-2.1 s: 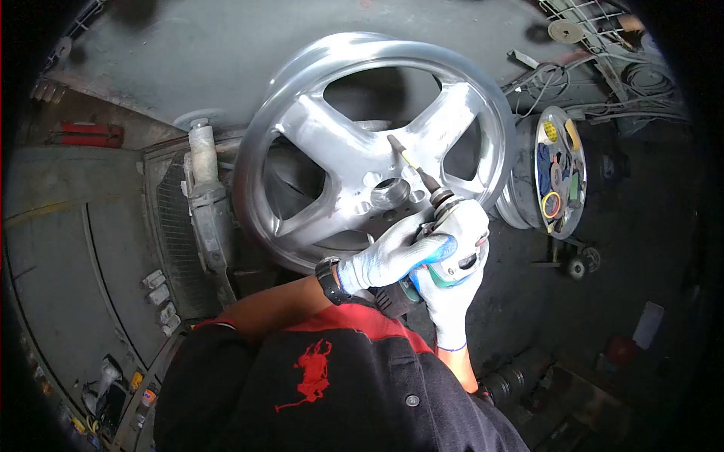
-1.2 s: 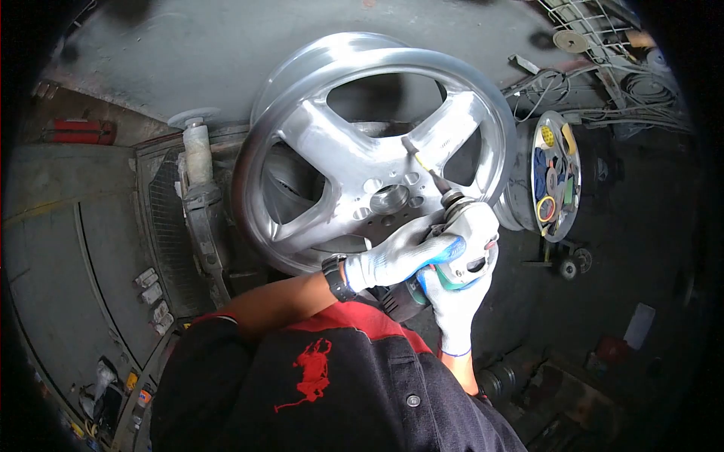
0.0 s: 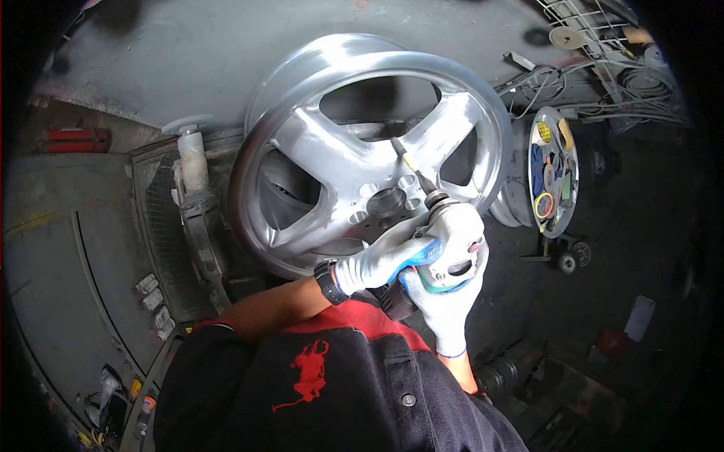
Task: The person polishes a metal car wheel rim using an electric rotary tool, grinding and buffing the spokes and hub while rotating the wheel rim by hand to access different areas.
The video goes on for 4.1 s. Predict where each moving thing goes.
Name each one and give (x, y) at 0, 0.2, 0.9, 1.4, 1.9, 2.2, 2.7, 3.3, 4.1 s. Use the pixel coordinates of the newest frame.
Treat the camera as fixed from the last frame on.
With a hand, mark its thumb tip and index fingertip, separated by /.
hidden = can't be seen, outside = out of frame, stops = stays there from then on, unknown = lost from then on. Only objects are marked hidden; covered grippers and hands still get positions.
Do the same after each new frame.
green and silver electric grinder: (439, 271) (441, 269) (442, 270) (456, 261) (438, 267) (457, 255) (442, 265) (446, 265) (441, 269)
left hand: (429, 240)/(445, 215) (435, 238)/(446, 212) (436, 236)/(451, 214) (452, 229)/(463, 206) (426, 230)/(442, 211) (451, 214)/(469, 200) (428, 250)/(445, 206) (438, 227)/(453, 210) (434, 246)/(447, 209)
right hand: (403, 272)/(468, 227) (406, 273)/(466, 226) (406, 269)/(474, 225) (415, 260)/(481, 219) (400, 268)/(466, 220) (417, 255)/(483, 212) (403, 267)/(466, 221) (408, 262)/(476, 218) (402, 269)/(465, 222)

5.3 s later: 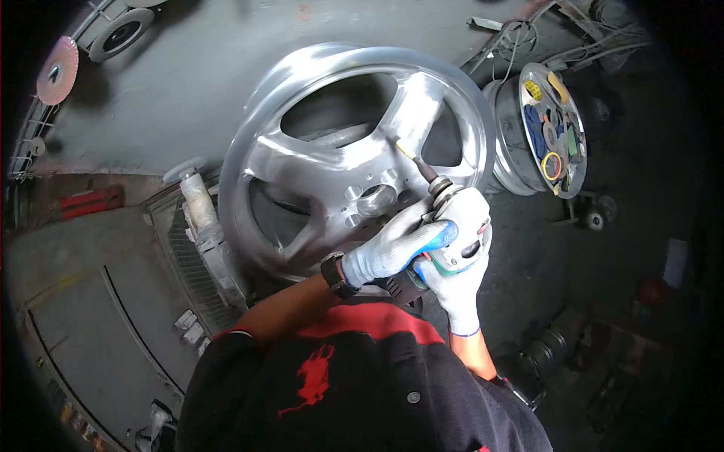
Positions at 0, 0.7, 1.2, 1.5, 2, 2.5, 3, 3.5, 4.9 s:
polished silver five-spoke wheel rim: (362, 169) (362, 169) (362, 169) (362, 169) (363, 183) (364, 185) (362, 188) (363, 183) (360, 189)
green and silver electric grinder: (445, 254) (431, 272) (396, 285) (482, 316) (505, 325) (526, 313) (536, 301) (533, 307) (517, 319)
left hand: (445, 225)/(454, 200) (443, 255)/(465, 232) (414, 259)/(410, 247) (243, 181)/(212, 151) (245, 175)/(236, 188) (249, 178)/(229, 183) (246, 203)/(229, 200) (243, 211)/(230, 208) (276, 185)/(267, 192)
right hand: (419, 259)/(462, 212) (458, 257)/(452, 226) (403, 266)/(393, 246) (514, 325)/(507, 280) (528, 334)/(515, 292) (543, 316)/(535, 280) (564, 296)/(546, 271) (564, 303)/(547, 275) (549, 320)/(530, 290)

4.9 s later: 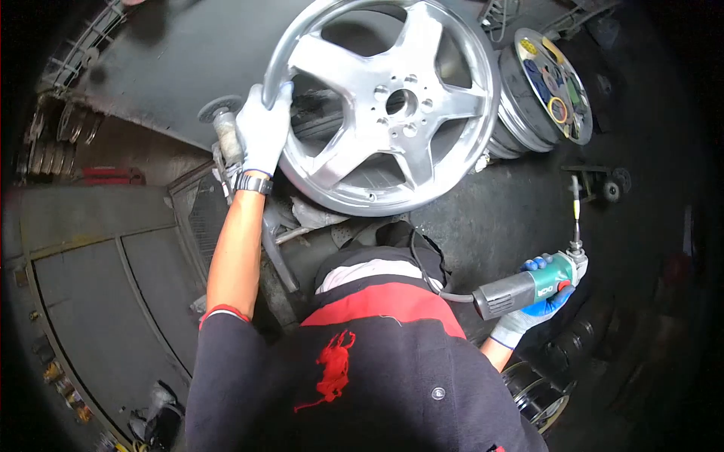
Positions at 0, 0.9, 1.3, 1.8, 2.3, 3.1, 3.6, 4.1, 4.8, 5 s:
polished silver five-spoke wheel rim: (387, 104) (396, 104) (354, 94) (403, 181) stops
green and silver electric grinder: (541, 281) (541, 272) (538, 277) (531, 267) (527, 273) (520, 261) (502, 268) (502, 266) (492, 271) (515, 273)
left hand: (289, 84)/(275, 93) (258, 151)/(222, 138) (262, 206)/(247, 198) (456, 272)/(470, 257) (567, 280)/(570, 260) (562, 261)/(558, 231) (534, 250)/(524, 226) (540, 251)/(525, 228) (530, 253)/(521, 228) (558, 261)/(556, 241)
right hand: (573, 289)/(557, 252) (571, 283)/(564, 250) (567, 291)/(561, 253) (561, 272)/(554, 244) (555, 276)/(565, 247) (549, 261)/(554, 232) (531, 262)/(529, 239) (530, 260)/(529, 235) (517, 262)/(523, 231) (544, 267)/(552, 239)

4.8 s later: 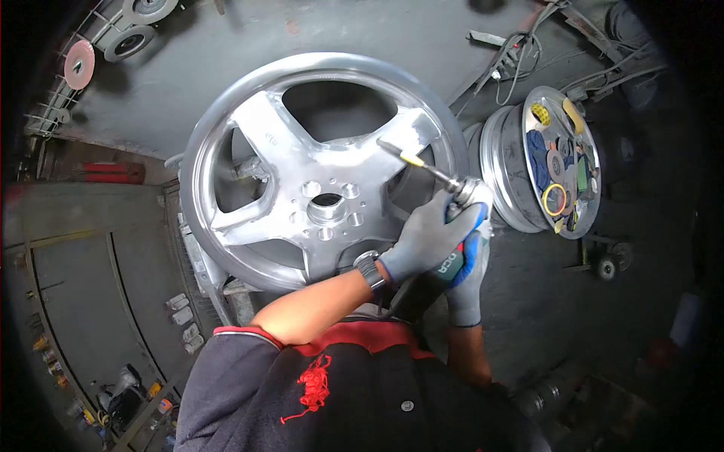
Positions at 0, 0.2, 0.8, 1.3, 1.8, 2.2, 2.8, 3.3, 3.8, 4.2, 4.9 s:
green and silver electric grinder: (449, 255) (469, 241) (441, 257) (469, 240) (463, 240) (428, 258) (453, 246) (423, 259) (423, 260) (445, 246) (481, 252)
left hand: (472, 208)/(462, 198) (501, 192)/(498, 184) (452, 210)/(456, 194) (488, 186)/(495, 183) (485, 188)/(485, 186) (455, 209)/(455, 201) (484, 192)/(469, 191) (453, 213)/(432, 216) (458, 213)/(432, 217) (484, 200)/(462, 204) (513, 211)/(518, 188)
right hand: (469, 230)/(471, 204) (496, 214)/(500, 190) (452, 238)/(473, 201) (482, 215)/(512, 186) (478, 213)/(504, 186) (445, 235)/(480, 203) (489, 218)/(474, 195) (440, 240)/(441, 216) (448, 239)/(436, 214) (460, 226)/(479, 203) (496, 239)/(530, 196)

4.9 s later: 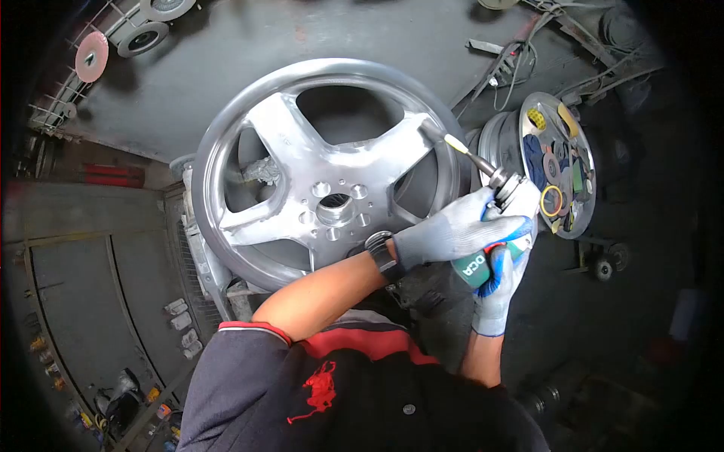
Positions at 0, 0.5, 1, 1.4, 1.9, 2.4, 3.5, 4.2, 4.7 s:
green and silver electric grinder: (481, 258) (483, 248) (489, 261) (496, 272) (493, 227) (465, 234) (435, 264) (422, 274) (383, 278)
left hand: (511, 222)/(516, 201) (516, 210)/(502, 201) (524, 220)/(498, 213) (530, 228)/(532, 216) (523, 155)/(526, 173) (496, 171)/(505, 179) (467, 220)/(474, 204) (455, 236)/(455, 220) (422, 242)/(399, 230)
right hand: (494, 246)/(526, 207) (518, 234)/(521, 207) (513, 243)/(521, 201) (519, 250)/(535, 208) (520, 185)/(527, 165) (496, 204)/(498, 183) (455, 243)/(486, 215) (452, 260)/(447, 239) (405, 269)/(396, 249)

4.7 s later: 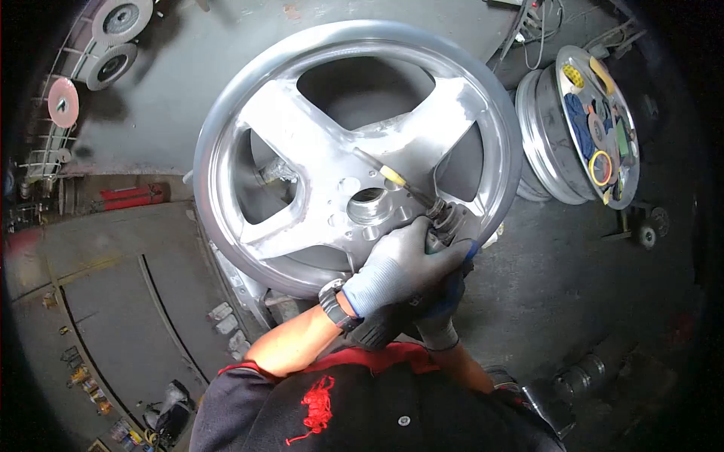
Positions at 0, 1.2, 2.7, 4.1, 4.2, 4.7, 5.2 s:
polished silver five-spoke wheel rim: (360, 169) (360, 169) (360, 169) (367, 188) stops
green and silver electric grinder: (421, 282) (442, 275) (478, 280) (517, 394) (492, 406) (300, 423) (240, 421)
left hand: (462, 246)/(433, 224) (487, 237)/(460, 225) (359, 224)/(343, 196) (211, 179)/(203, 172) (215, 187)/(198, 177) (284, 449)/(296, 421) (241, 442)/(249, 415)
right hand: (443, 267)/(431, 243) (423, 259)/(454, 229) (522, 281)/(482, 243) (550, 407)/(528, 374) (521, 419)/(513, 390) (332, 441)/(323, 397) outside

